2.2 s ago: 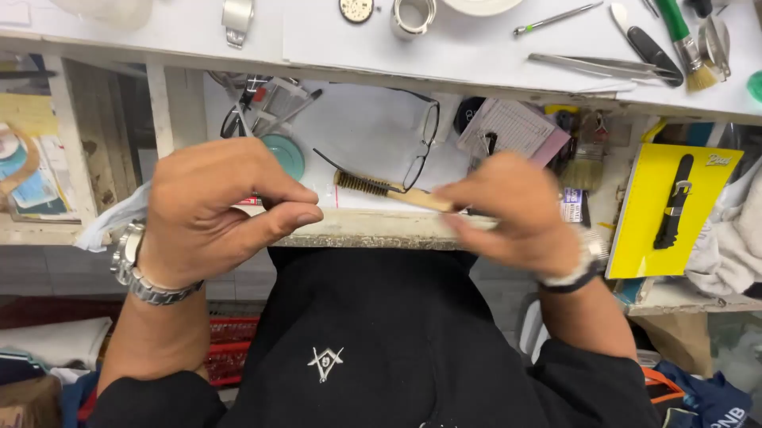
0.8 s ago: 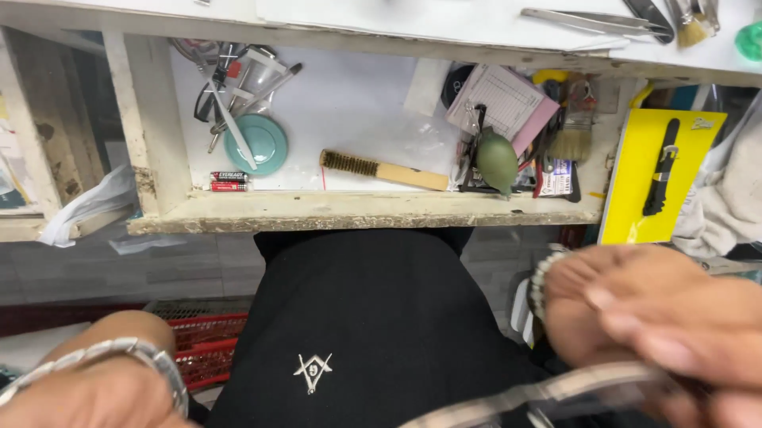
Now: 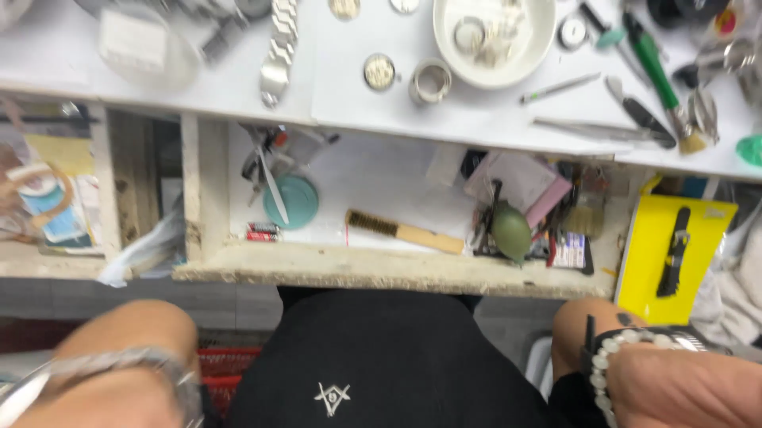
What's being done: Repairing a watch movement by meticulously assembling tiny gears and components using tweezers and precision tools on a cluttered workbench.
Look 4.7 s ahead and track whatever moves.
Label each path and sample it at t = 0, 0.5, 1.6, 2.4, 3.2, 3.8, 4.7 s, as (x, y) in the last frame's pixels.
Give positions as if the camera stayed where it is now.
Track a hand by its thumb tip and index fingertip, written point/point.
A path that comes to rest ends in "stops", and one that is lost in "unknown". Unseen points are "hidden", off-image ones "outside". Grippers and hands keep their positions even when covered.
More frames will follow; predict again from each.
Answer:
round watch movement: (380, 71) (383, 62) (397, 158) stops
black movement spacer ring: (380, 71) (383, 62) (397, 158) stops
left hand: (392, 191)/(377, 143) (391, 76)/(399, 18) (379, 156)/(402, 135) stops
right hand: (607, 288)/(614, 279) (447, 118)/(454, 97) (414, 177)/(422, 162) stops

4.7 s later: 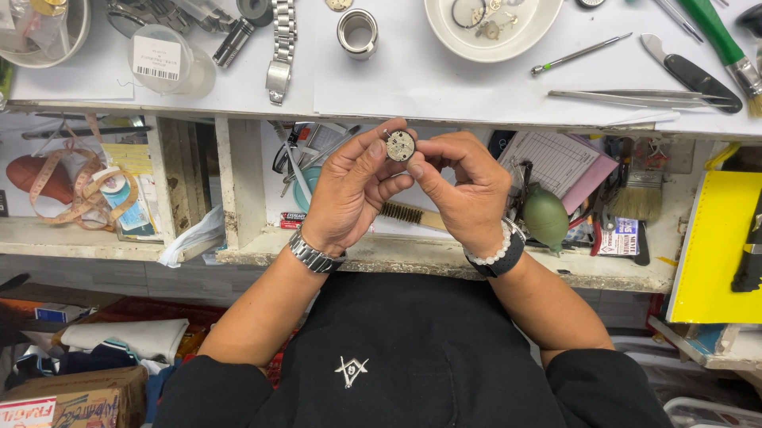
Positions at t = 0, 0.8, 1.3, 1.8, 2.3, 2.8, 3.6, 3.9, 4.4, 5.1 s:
round watch movement: (400, 146) (402, 163) (401, 161) (404, 157) stops
black movement spacer ring: (400, 146) (402, 163) (401, 161) (404, 157) (405, 156) stops
right hand: (411, 162)/(422, 143) (423, 165)/(416, 168) (422, 165)/(413, 166) (423, 163)/(416, 162) (425, 159)/(417, 159) (425, 160)/(418, 160) (424, 160)/(417, 160) (424, 160)/(417, 160) (425, 159)/(418, 159) (413, 163)/(425, 151)

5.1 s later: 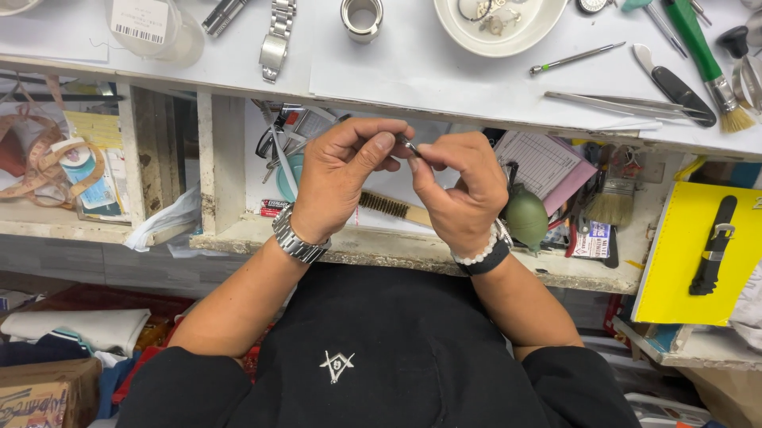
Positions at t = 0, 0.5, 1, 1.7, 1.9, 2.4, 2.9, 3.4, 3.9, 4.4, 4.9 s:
round watch movement: (407, 145) (406, 149) (404, 148) (408, 146) (415, 143) (412, 143) (418, 140) (421, 138) (421, 141) (426, 139) (426, 134)
black movement spacer ring: (410, 146) (406, 149) (404, 148) (408, 146) (415, 143) (412, 143) (418, 140) (421, 138) (421, 141) (426, 139) (426, 134)
left hand: (391, 131)/(403, 118) (389, 139)/(410, 120) (386, 134)/(406, 117) (392, 142)/(398, 121) (400, 138)/(402, 129) (400, 132)/(402, 132) (399, 130)/(404, 130) (405, 134)/(406, 132) (408, 130)/(410, 138) (409, 134)/(413, 144) (413, 130)/(411, 134)
right hand: (410, 154)/(424, 142) (406, 161)/(411, 157) (408, 160)/(413, 158) (417, 152)/(421, 146) (423, 149)/(425, 142) (423, 145)/(418, 142) (419, 151)/(424, 147) (424, 149)/(427, 145) (416, 157)/(419, 155) (432, 153)/(428, 153) (418, 156)/(422, 143)

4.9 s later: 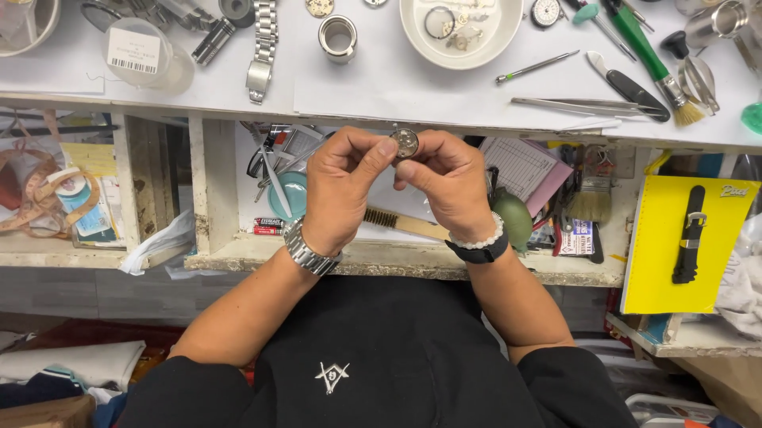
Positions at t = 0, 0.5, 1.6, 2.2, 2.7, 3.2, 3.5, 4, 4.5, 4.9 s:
round watch movement: (405, 144) (412, 145) (396, 153) (382, 144) (392, 88) (403, 82) (400, 84) (386, 79) (390, 90) (403, 84)
black movement spacer ring: (405, 144) (412, 145) (401, 154) (437, 142) (574, 37) outside outside outside stops
left hand: (392, 141)/(391, 144) (402, 142)/(408, 150) (398, 159)/(397, 130) (375, 146)/(387, 125) (397, 99)/(396, 67) (401, 85)/(399, 67) (400, 87)/(396, 68) (400, 86)/(375, 44) (395, 99)/(368, 28) (410, 103)/outside
right hand: (399, 165)/(402, 152) (406, 161)/(405, 156) (404, 161)/(402, 154) (450, 138)/(444, 129) (594, 30)/(595, 38) outside outside outside (417, 97)/(418, 75) (422, 96)/(426, 74)

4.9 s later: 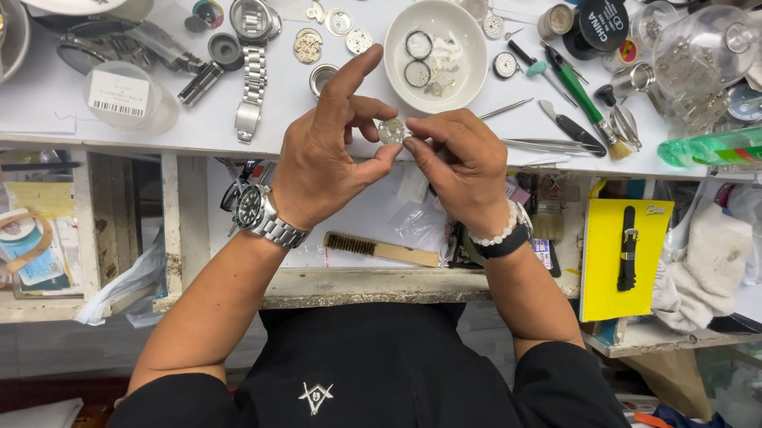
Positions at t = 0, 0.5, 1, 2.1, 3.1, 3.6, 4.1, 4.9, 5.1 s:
round watch movement: (392, 131) (405, 125) (401, 122) (396, 122) (355, 100) (400, 144) stops
green-banded precision screwdriver: (506, 108) (506, 108) (506, 108) (506, 108) (506, 108) (501, 110) (442, 122) (432, 126) (432, 127)
long steel tweezers: (545, 145) (545, 145) (545, 145) (522, 143) (517, 144) (538, 138) stops
left hand: (396, 145)/(369, 60) (406, 143)/(392, 55) (405, 139)/(386, 58) (402, 141)/(385, 61) (368, 103)/(340, 46) (403, 152)/(404, 94) (400, 156)/(398, 77) stops
right hand: (407, 140)/(412, 122) (423, 133)/(424, 126) (448, 121)/(455, 115) (533, 149)/(533, 131) (532, 148)/(533, 130) (501, 110)/(503, 109) (432, 131)/(476, 97) (425, 138)/(459, 106) (425, 138)/(459, 109)

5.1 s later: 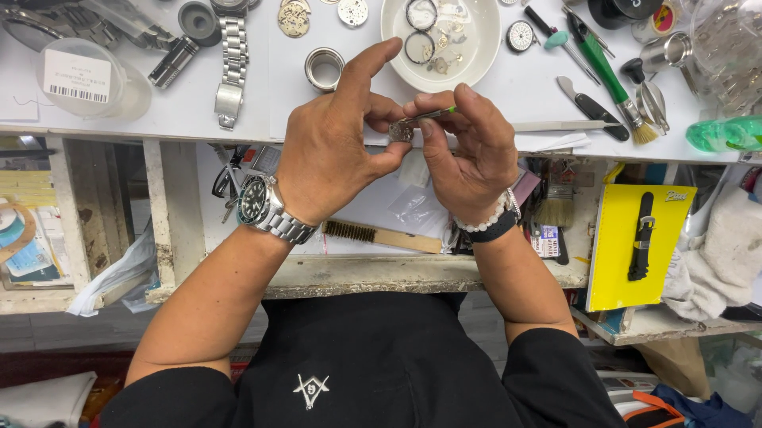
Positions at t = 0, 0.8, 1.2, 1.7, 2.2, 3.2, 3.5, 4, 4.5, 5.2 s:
round watch movement: (401, 131) (400, 131) (399, 132) (401, 135) (400, 133) (400, 134) (402, 133) (434, 69) (427, 81) (419, 96)
green-banded precision screwdriver: (436, 113) (428, 116) (431, 110) (427, 114) (431, 113) (450, 104) (559, 50) (563, 95) (571, 88) (571, 88)
long steel tweezers: (557, 125) (557, 125) (557, 125) (557, 125) (557, 125) (557, 125) (557, 125) (557, 125) (545, 135) (522, 182)
left hand: (399, 146)/(394, 50) (398, 143)/(397, 55) (403, 147)/(394, 67) (403, 147)/(393, 64) (403, 146)/(393, 69) (405, 148)/(392, 69) (410, 151)/(392, 69) (430, 90)/outside outside (424, 113)/(390, 0)
right hand: (428, 124)/(467, 93) (424, 125)/(455, 98) (428, 118)/(458, 90) (421, 123)/(458, 88) (435, 116)/(465, 83) (458, 107)/(499, 69) (563, 59)/(574, 45) (545, 83)/(545, 73) (545, 130)/(546, 117) (491, 181)/(508, 160)

